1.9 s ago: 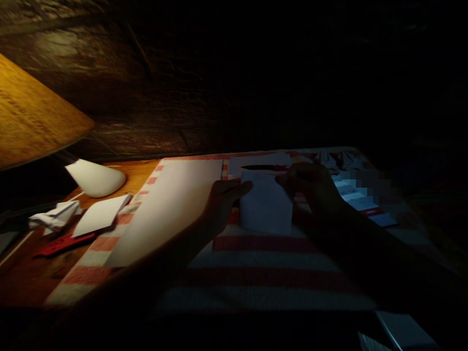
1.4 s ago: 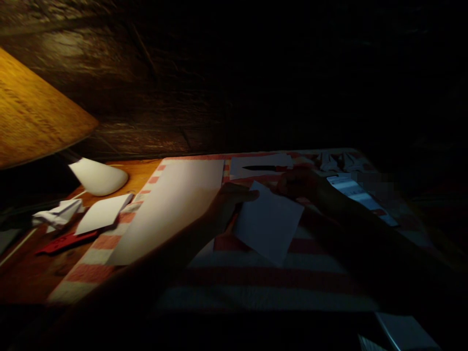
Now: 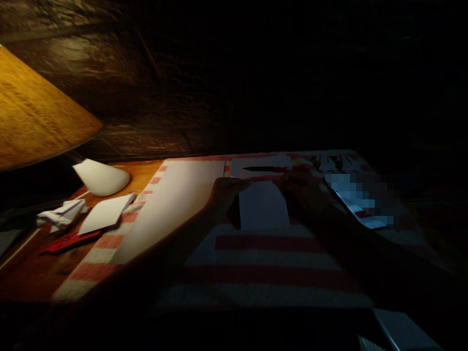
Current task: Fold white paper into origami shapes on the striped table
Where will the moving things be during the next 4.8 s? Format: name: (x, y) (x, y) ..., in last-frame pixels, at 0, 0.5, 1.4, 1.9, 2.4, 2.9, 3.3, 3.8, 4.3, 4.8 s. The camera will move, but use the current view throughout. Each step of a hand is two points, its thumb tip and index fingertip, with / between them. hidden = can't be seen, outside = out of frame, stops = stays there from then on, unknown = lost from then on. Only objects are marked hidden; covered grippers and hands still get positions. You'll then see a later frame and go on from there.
small creased white paper: (263, 206) (266, 206) (269, 225) (266, 224) (264, 235) (266, 243) (262, 236) (266, 243) (269, 243) (264, 228)
left hand: (255, 183)/(249, 192) (255, 182)/(245, 196) (256, 192)/(255, 200) (260, 197)/(250, 203) (263, 198)/(253, 204) (264, 202)/(258, 209) (256, 193)/(249, 203) (268, 202)/(261, 209) (265, 202)/(261, 208) (258, 191)/(252, 199)
right hand: (276, 181)/(285, 190) (276, 181)/(287, 189) (270, 189)/(279, 197) (266, 198)/(277, 203) (263, 207)/(274, 210) (265, 206)/(271, 207) (273, 205)/(275, 206) (268, 205)/(271, 207) (267, 203)/(274, 206) (269, 202)/(276, 202)

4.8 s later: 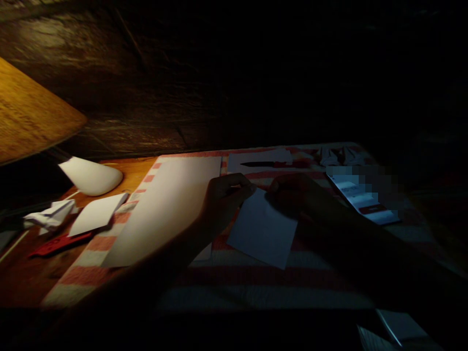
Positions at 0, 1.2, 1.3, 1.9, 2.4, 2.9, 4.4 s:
small creased white paper: (263, 228) (263, 216) (264, 217) (258, 208) (251, 198) (257, 208) (275, 249)
left hand: (256, 188)/(250, 197) (259, 186)/(245, 201) (259, 186)/(245, 200) (249, 178)/(236, 191) (241, 171)/(230, 186) (241, 176)/(235, 186) (269, 212)/(253, 221)
right hand: (268, 200)/(276, 200) (272, 189)/(276, 194) (271, 189)/(275, 194) (280, 185)/(282, 190) (280, 172)/(277, 176) (274, 184)/(281, 189) (261, 206)/(275, 211)

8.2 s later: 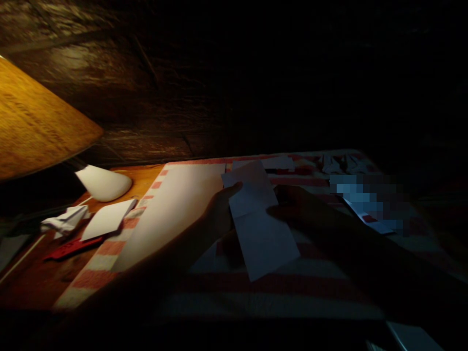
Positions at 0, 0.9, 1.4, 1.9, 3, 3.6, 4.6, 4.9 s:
small creased white paper: (258, 218) (269, 227) (259, 233) (259, 234) (258, 236) (260, 239) stops
left hand: (245, 183)/(251, 185) (263, 198)/(264, 193) (244, 176)/(262, 185) (251, 195)/(254, 190) (248, 181)/(245, 185) (249, 179)/(252, 182) (247, 179)/(248, 184) (246, 177)/(253, 181)
right hand: (266, 210)/(269, 202) (274, 191)/(281, 188) (262, 208)/(261, 203) unknown

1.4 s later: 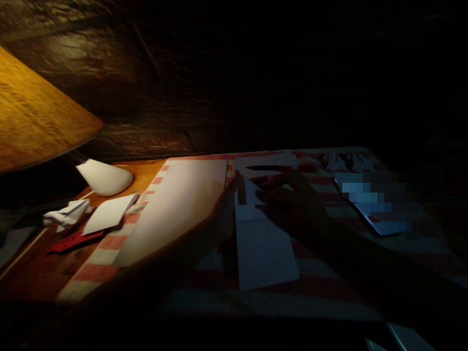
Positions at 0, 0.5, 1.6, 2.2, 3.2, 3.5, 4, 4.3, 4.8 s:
small creased white paper: (262, 231) (261, 233) (260, 234) (263, 238) (263, 237) (265, 239) (264, 239) (264, 241) (265, 243)
left hand: (246, 173)/(265, 183) (254, 192)/(257, 187) (251, 178)/(247, 182) (253, 176)/(255, 179) (250, 175)/(251, 181) (249, 174)/(256, 178) (246, 173)/(256, 178) (242, 169)/(255, 175) (241, 169)/(255, 177)

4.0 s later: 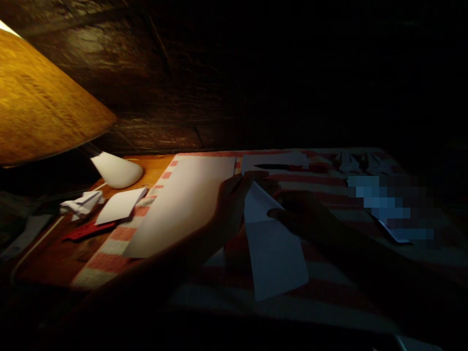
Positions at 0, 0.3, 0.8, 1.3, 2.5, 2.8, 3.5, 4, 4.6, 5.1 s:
small creased white paper: (273, 239) (273, 241) (274, 243) (275, 244) (271, 233) (275, 233) (271, 238) (276, 247) (271, 233) (271, 228)
left hand: (257, 170)/(267, 175) (254, 166)/(265, 173) (252, 166)/(266, 174) (247, 165)/(264, 173) (259, 175)/(249, 198) (261, 176)/(252, 197) (261, 180)/(254, 198) (270, 188)/(263, 206) (260, 174)/(248, 196) (258, 171)/(247, 194)
right hand: (268, 213)/(277, 219) (267, 214)/(274, 219) (267, 216)/(275, 220) (267, 217)/(279, 222) (270, 210)/(280, 216) (273, 211)/(283, 215) (270, 216)/(284, 220) (273, 204)/(285, 214) (275, 204)/(288, 212) (275, 207)/(289, 212)

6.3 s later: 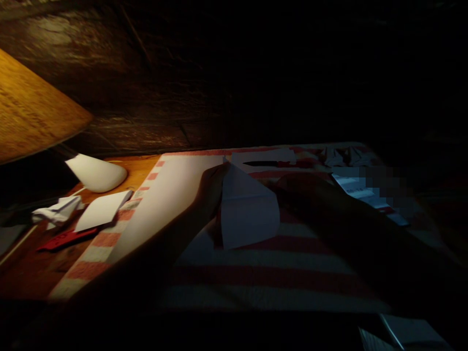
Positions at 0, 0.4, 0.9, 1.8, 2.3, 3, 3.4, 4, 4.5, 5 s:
small creased white paper: (248, 207) (267, 227) (273, 237) (285, 268) (279, 267) (279, 272) (278, 270) stops
left hand: (232, 163)/(231, 177) (244, 174)/(245, 185) (246, 179)/(234, 193) (256, 280)/(275, 235) (261, 295)/(277, 234) (269, 299)/(279, 240) (269, 297)/(279, 238) (265, 295)/(280, 238) (254, 277)/(269, 232) (255, 237)/(263, 224)
right hand: (275, 188)/(281, 195) (272, 195)/(283, 205) (280, 212)/(290, 218) (286, 231)/(281, 222) (290, 301)/(279, 237) (289, 291)/(277, 238) (288, 290)/(278, 241) (291, 298)/(282, 242) stops

